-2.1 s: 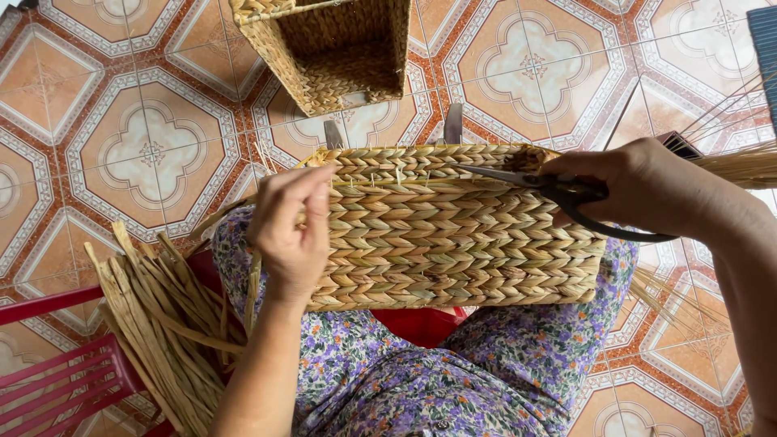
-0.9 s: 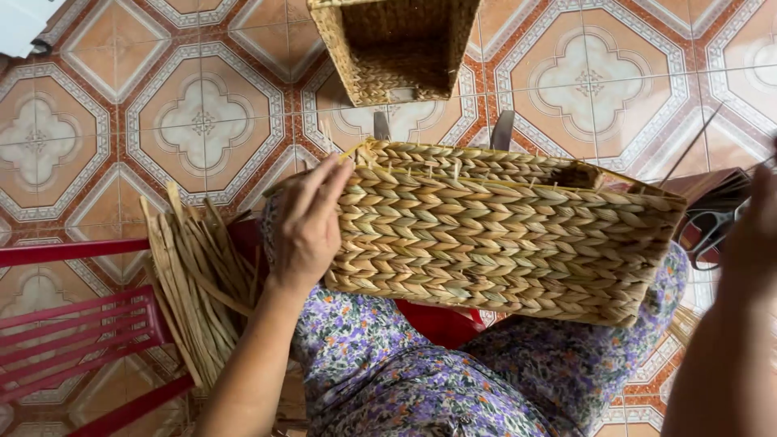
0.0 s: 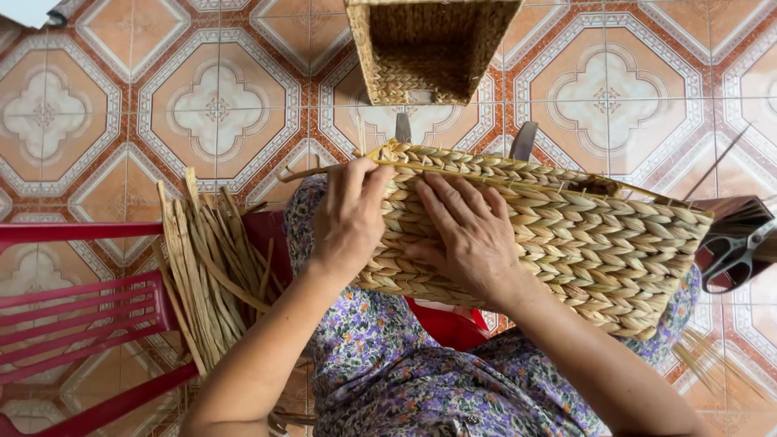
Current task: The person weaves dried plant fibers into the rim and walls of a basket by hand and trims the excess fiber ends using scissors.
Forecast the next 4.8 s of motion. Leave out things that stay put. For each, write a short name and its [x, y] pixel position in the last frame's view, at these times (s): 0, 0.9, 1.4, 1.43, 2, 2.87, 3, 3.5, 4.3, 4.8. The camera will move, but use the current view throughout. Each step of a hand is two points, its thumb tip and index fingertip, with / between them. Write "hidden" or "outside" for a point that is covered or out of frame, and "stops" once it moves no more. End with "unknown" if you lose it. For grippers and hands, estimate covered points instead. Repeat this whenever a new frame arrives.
unfinished woven basket with yellow wire rim: [522, 237] [516, 234] [479, 228] [476, 227] [463, 232] [481, 229] [475, 229] [465, 225] [482, 234] [490, 230]
left hand: [376, 182]/[381, 168] [478, 174]/[466, 175] [516, 183]/[523, 158] [520, 185]/[525, 164] [511, 195]/[485, 200] [580, 200]/[569, 192] [573, 199]/[564, 193] [565, 199]/[553, 196] [578, 190]/[572, 191] [609, 190]/[592, 192]
right hand: [410, 249]/[423, 182] [449, 242]/[477, 187] [527, 243]/[555, 191] [520, 246]/[549, 192] [499, 254]/[525, 193] [593, 246]/[625, 202] [578, 247]/[610, 200] [555, 243]/[593, 193] [599, 239]/[620, 220] [651, 230]/[683, 207]

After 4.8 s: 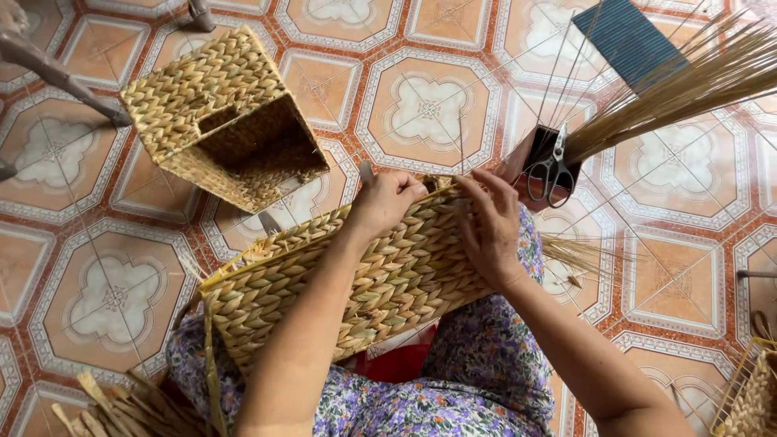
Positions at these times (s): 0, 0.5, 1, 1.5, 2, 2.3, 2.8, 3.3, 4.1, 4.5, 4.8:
unfinished woven basket with yellow wire rim: [352, 273] [337, 282] [341, 283] [353, 272] [359, 266] [372, 282] [327, 373] [387, 357] [377, 365] [377, 351] [377, 357]
dried plant fiber strand: hidden hidden hidden hidden hidden hidden [346, 385] [346, 385] [469, 430] [471, 389] [491, 416]
left hand: [425, 187]/[420, 193] [418, 199]/[418, 196] [241, 295]/[222, 296] [209, 322]/[202, 313] [214, 284]/[220, 281] [187, 298]/[204, 287] [196, 370]/[224, 339] outside/[288, 421] outside/[469, 422] [477, 339]/[466, 303] [507, 388]/[502, 377]
right hand: [461, 204]/[464, 178] [432, 184]/[434, 187] [389, 205]/[382, 189] [221, 287]/[221, 269] [199, 294]/[223, 258] [222, 312]/[242, 279] [426, 320]/[423, 293] [512, 310]/[496, 296] [498, 321]/[498, 319] [503, 313]/[499, 303] [480, 312]/[484, 308]

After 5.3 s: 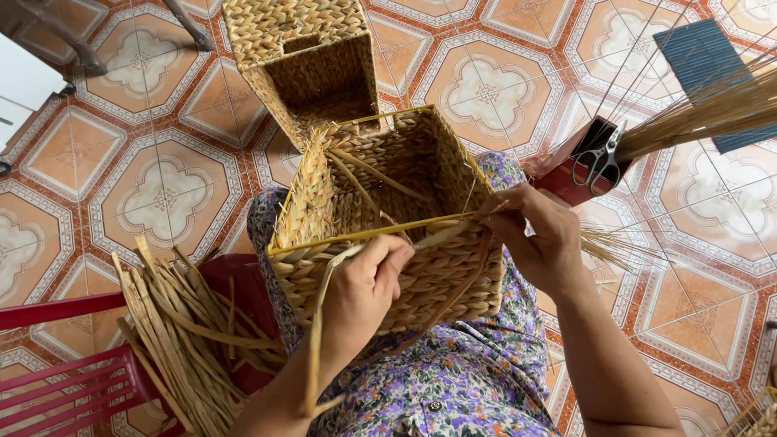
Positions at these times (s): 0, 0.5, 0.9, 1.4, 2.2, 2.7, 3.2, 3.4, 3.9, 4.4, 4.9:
dried plant fiber strand: [334, 265] [263, 327] stops
dried plant fiber strand: [455, 297] [417, 264] [373, 225] [477, 211] [434, 214] [403, 216] [382, 261] [364, 249] [382, 283] [423, 286] [435, 295]
left hand: [407, 252]/[405, 242] [456, 257]/[459, 221] [379, 214]/[416, 227] [471, 231]/[465, 228] [392, 261]/[399, 229] [412, 264]/[400, 245] [441, 241]/[446, 220] [442, 240]/[446, 225] [443, 255]/[431, 230] [451, 244]/[451, 223] [465, 247]/[453, 222]
right hand: [491, 214]/[492, 209] [515, 217]/[508, 206] [473, 220]/[478, 206] [485, 213]/[481, 204] [477, 213]/[481, 203] [453, 223]/[454, 206] [467, 214]/[473, 198] [466, 217]/[469, 210] [485, 254]/[458, 232] [514, 179]/[505, 172] [464, 211]/[468, 215]

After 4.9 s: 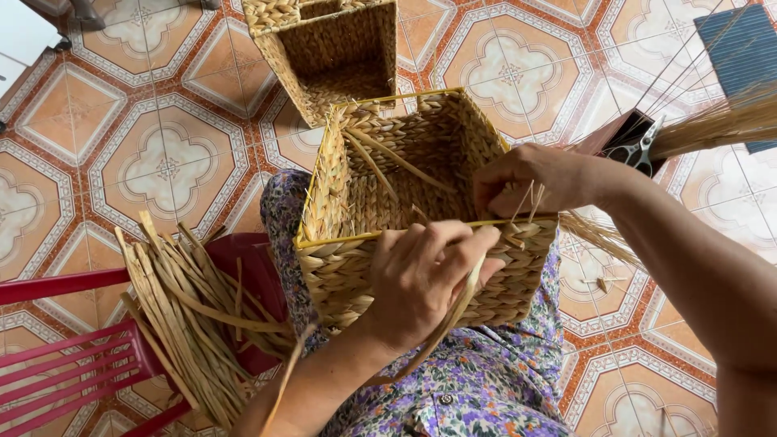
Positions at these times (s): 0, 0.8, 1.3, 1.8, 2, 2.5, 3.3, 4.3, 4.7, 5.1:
unfinished woven basket with yellow wire rim: [422, 209] [423, 216] [420, 208] [427, 210] [427, 212] [417, 223] [429, 244] [425, 225] stops
dried plant fiber strand: [294, 358] [294, 358] [365, 290] [426, 233] [429, 235] [310, 289] [616, 277] [538, 246] [541, 268] [509, 259]
dried plant fiber strand: [459, 303] [441, 321] [498, 158] [421, 308] stops
left hand: [497, 257]/[486, 231] [492, 268]/[489, 249] [470, 262]/[471, 237] [437, 252]/[414, 227] [426, 241]/[415, 237] [194, 332]/[168, 323] [500, 206]/[494, 191] [498, 237]/[483, 223] [497, 251]/[481, 232] [483, 249]/[484, 242]
right hand: [491, 213]/[493, 217] [493, 225]/[461, 217] [516, 109]/[510, 111] [447, 225]/[431, 227] [450, 223]/[429, 221] [547, 229]/[543, 209] outside [558, 252]/[553, 229] [559, 268]/[566, 257] [540, 279]/[520, 256]

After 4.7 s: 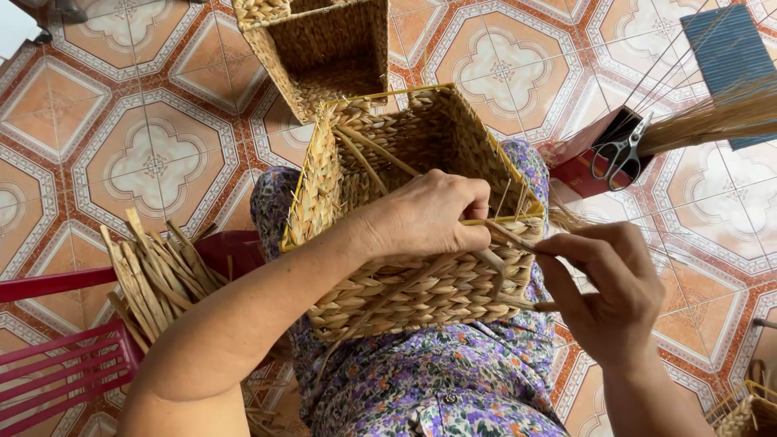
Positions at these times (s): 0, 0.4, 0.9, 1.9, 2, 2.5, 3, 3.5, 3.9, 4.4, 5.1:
dried plant fiber strand: [524, 245] [494, 238] [484, 237] [532, 277] [529, 272] [481, 215] [511, 146] [509, 110] stops
dried plant fiber strand: [401, 289] [401, 289] [401, 289] [401, 289] [401, 289] [401, 289] [401, 289] [461, 239] [442, 220] [464, 172] [493, 157]
left hand: [484, 236]/[468, 218] [470, 235]/[471, 228] [475, 230]/[473, 225] [486, 235]/[477, 216] [482, 221]/[476, 208] [468, 219]/[479, 176] [454, 237]/[489, 232] [450, 272]/[466, 255] [448, 252]/[452, 231] [421, 286]/[432, 259] [468, 257]/[485, 223]
right hand: [543, 251]/[550, 239] [525, 262]/[506, 239] [515, 271]/[486, 233] [501, 196]/[484, 184] [496, 215]/[477, 205] [472, 130]/[468, 121] [567, 53]/[570, 52] [583, 50]/[577, 46] [453, 203]/[426, 209] [470, 165]/[461, 157] [506, 173]/[488, 170]

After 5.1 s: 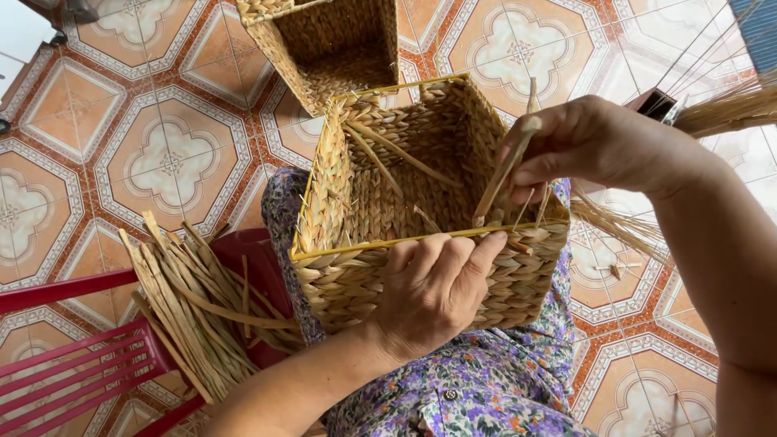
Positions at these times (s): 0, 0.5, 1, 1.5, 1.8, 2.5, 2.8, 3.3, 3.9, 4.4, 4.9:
unfinished woven basket with yellow wire rim: [427, 206] [428, 205] [431, 208] [433, 207] [431, 208] [424, 224] [419, 229] [425, 228] [425, 226] stops
dried plant fiber strand: [507, 164] [495, 176] [499, 191] [500, 199] [502, 195] [496, 247] [589, 278] [581, 320] [580, 334] [505, 310] [498, 310]
left hand: [483, 266]/[501, 232] [484, 277]/[502, 248] [483, 281]/[505, 251] [484, 280]/[507, 254] [497, 262]/[504, 248] [495, 265]/[481, 252] [485, 275]/[481, 229] [497, 243]/[507, 229] [518, 237]/[501, 233] [508, 254]/[500, 231] [482, 219]/[497, 228]
right hand: [522, 175]/[503, 172] [496, 226]/[487, 216] [495, 238]/[484, 231] [502, 242]/[489, 245] [500, 235]/[483, 233] [501, 262]/[501, 243] [602, 277]/[598, 251] [672, 376]/[657, 352] [641, 301]/[648, 301] [527, 266]/[532, 248] [512, 278]/[512, 249]

